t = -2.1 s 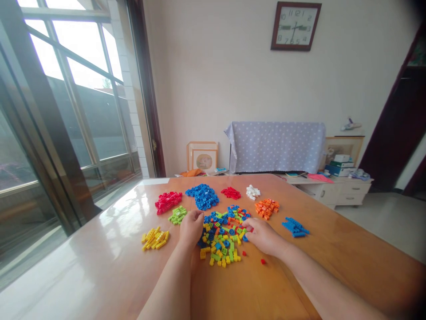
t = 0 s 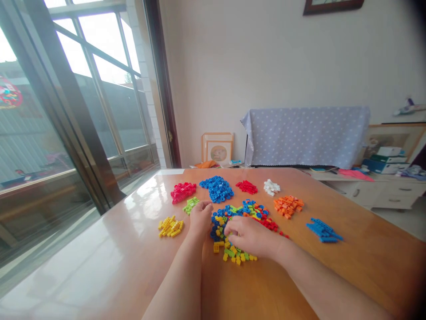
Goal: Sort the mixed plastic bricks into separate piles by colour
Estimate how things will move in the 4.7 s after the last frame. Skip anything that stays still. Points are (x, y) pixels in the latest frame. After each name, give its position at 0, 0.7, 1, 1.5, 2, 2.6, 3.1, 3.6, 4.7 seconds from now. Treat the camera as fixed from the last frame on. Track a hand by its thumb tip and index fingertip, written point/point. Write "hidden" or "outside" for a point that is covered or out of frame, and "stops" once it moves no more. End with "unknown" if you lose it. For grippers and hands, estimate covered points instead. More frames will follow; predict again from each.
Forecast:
left hand: (213, 205)/(213, 204) (217, 206)/(219, 208) (232, 216)/(233, 213) (239, 219)/(233, 220) unknown
right hand: (233, 237)/(229, 239) (233, 229)/(233, 231) (245, 219)/(244, 222) (245, 219)/(241, 217) (246, 217)/(243, 217) (246, 216)/(244, 219) (247, 225)/(246, 228) (257, 243)/(255, 242) (248, 234)/(244, 234)

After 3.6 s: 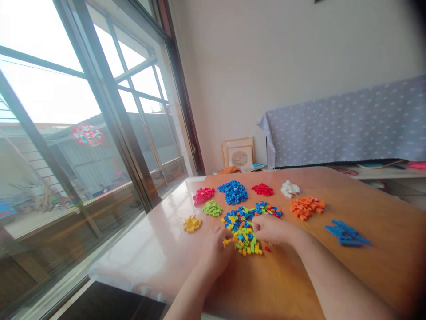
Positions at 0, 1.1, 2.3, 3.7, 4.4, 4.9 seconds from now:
left hand: (231, 244)/(233, 241) (238, 235)/(239, 232) (212, 208)/(212, 209) (237, 242)/(240, 240) (236, 237)/(238, 237) (235, 232)/(236, 234)
right hand: (261, 237)/(259, 237) (248, 228)/(246, 227) (251, 215)/(251, 218) (253, 229)/(252, 230) (251, 231)/(245, 231) (243, 230)/(242, 236)

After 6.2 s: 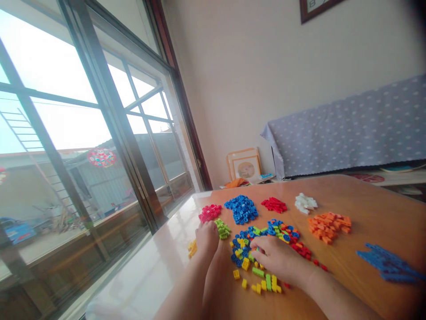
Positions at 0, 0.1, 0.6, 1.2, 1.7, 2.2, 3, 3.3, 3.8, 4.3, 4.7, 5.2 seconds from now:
left hand: (215, 229)/(216, 230) (215, 229)/(216, 231) (212, 231)/(214, 231) (245, 243)/(248, 241) (256, 252)/(258, 254) (256, 248)/(260, 247) (243, 219)/(241, 219) (240, 208)/(237, 211) unknown
right hand: (255, 251)/(255, 256) (256, 251)/(255, 255) (258, 249)/(257, 253) (275, 243)/(272, 246) (279, 246)/(278, 249) (278, 239)/(280, 245) (274, 235)/(276, 240) (274, 235)/(274, 240) (276, 235)/(275, 239) (281, 236)/(278, 240) (280, 236)/(278, 240) (277, 236)/(278, 241)

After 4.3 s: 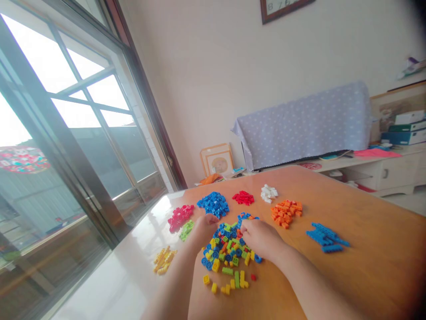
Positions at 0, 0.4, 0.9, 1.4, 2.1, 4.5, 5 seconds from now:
left hand: (216, 226)/(218, 223) (216, 242)/(220, 239) (225, 248)/(228, 246) (224, 245)/(229, 246) (227, 236)/(229, 235) unknown

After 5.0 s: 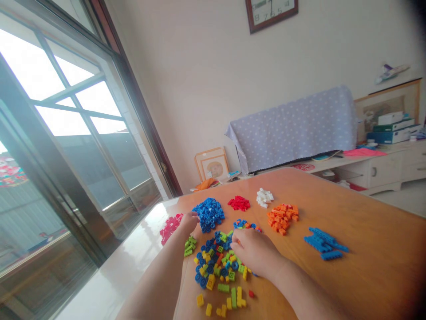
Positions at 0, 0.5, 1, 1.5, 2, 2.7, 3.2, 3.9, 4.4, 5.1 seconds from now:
left hand: (200, 221)/(199, 216) (180, 217)/(180, 213) (187, 236)/(187, 234) (199, 242)/(199, 239) (201, 246)/(202, 243) (210, 256)/(211, 246) (215, 264)/(218, 256) unknown
right hand: (237, 244)/(238, 248) (240, 242)/(240, 247) (237, 248)/(226, 242) (254, 233)/(249, 235) (258, 233)/(258, 237) (248, 238)/(239, 230) (242, 241)/(238, 242) (252, 238)/(253, 243) (242, 246)/(240, 250) (233, 250)/(234, 256)

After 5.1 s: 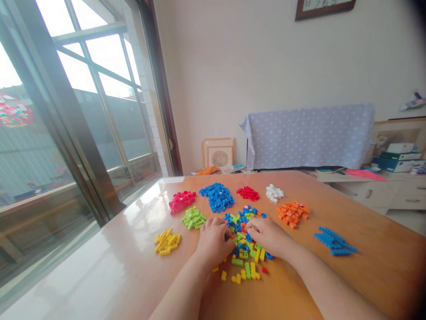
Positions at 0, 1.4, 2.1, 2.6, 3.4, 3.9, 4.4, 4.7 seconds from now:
orange brick: hidden (242, 227) (289, 210) (281, 205) hidden hidden hidden hidden
small blue brick: hidden (230, 229) (218, 226) (215, 226) (215, 225) hidden hidden hidden
left hand: (229, 242)/(233, 239) (237, 229)/(239, 227) (226, 223)/(227, 224) (220, 223)/(222, 223) (215, 228)/(219, 222) (229, 233)/(233, 227) (234, 239)/(238, 239) (235, 238)/(241, 237)
right hand: (251, 230)/(250, 235) (250, 227)/(249, 229) (291, 210)/(290, 209) (285, 205)/(283, 203) (255, 228)/(247, 227) (246, 233)/(241, 234) stops

